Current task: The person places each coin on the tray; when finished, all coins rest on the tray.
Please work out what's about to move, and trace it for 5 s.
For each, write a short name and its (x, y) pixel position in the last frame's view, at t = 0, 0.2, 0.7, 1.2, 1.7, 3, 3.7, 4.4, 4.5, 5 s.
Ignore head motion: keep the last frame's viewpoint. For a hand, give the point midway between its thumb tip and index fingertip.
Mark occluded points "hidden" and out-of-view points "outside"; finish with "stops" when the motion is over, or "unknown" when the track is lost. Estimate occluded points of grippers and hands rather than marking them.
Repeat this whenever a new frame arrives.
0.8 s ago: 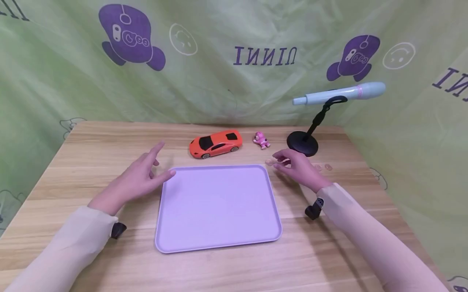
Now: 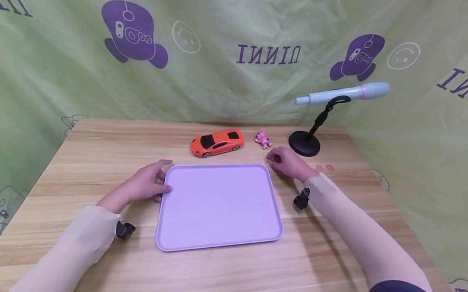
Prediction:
copper coin: (270, 162) (271, 161) (270, 160) (249, 159) (206, 172) (182, 179) stops
right hand: (269, 162) (269, 162) (268, 161) (248, 158) (204, 174) (181, 179) (199, 175) (269, 168) (275, 169) (281, 172)

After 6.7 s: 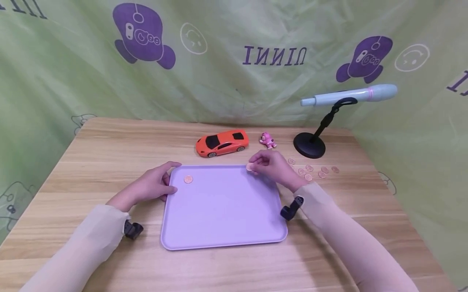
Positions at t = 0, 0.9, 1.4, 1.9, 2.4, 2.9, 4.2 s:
copper coin: (250, 167) (207, 177) stops
right hand: (250, 166) (204, 178) (205, 178) (205, 177) (229, 169) (279, 163) (289, 169)

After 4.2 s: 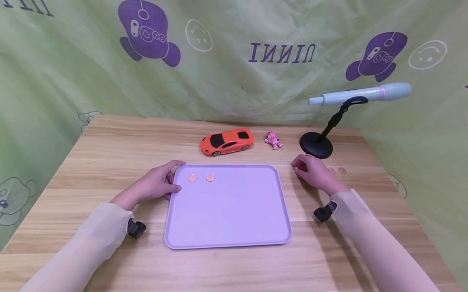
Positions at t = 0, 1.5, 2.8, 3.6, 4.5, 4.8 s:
copper coin: (295, 168) (258, 169) (226, 176) stops
right hand: (295, 169) (258, 168) (225, 176) (228, 174) (297, 162) (297, 163)

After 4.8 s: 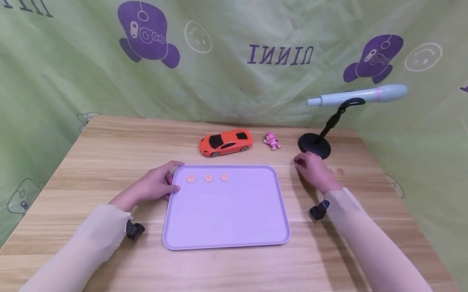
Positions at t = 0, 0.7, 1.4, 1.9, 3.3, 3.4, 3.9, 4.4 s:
copper coin: (297, 162) (298, 163) (291, 163) (259, 170) (241, 177) stops
right hand: (295, 164) (297, 163) (291, 162) (259, 170) (241, 177) (241, 177) (240, 177) (265, 170)

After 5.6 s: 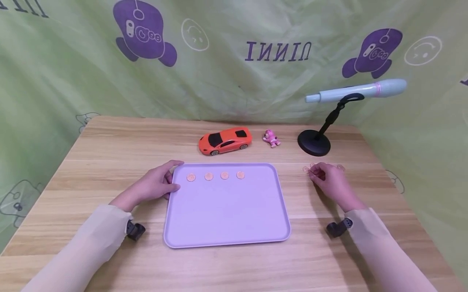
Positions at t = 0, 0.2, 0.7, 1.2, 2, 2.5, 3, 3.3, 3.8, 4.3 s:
copper coin: (312, 175) (312, 176) (310, 177) (293, 167) (259, 173) stops
right hand: (312, 175) (312, 175) (312, 177) (292, 167) (258, 174) (256, 174) (255, 174) (255, 175) (257, 174) (293, 164)

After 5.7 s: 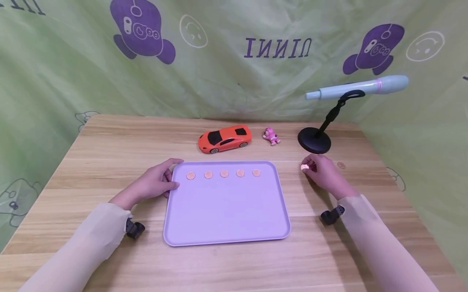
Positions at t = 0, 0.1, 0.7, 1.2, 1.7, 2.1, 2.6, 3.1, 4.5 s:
copper coin: (304, 167) (304, 168) (300, 169) (275, 164) (224, 184) (196, 193) (189, 198) stops
right hand: (304, 168) (304, 168) (299, 170) (275, 165) (224, 185) (195, 194) (186, 201) (189, 199) (249, 174)

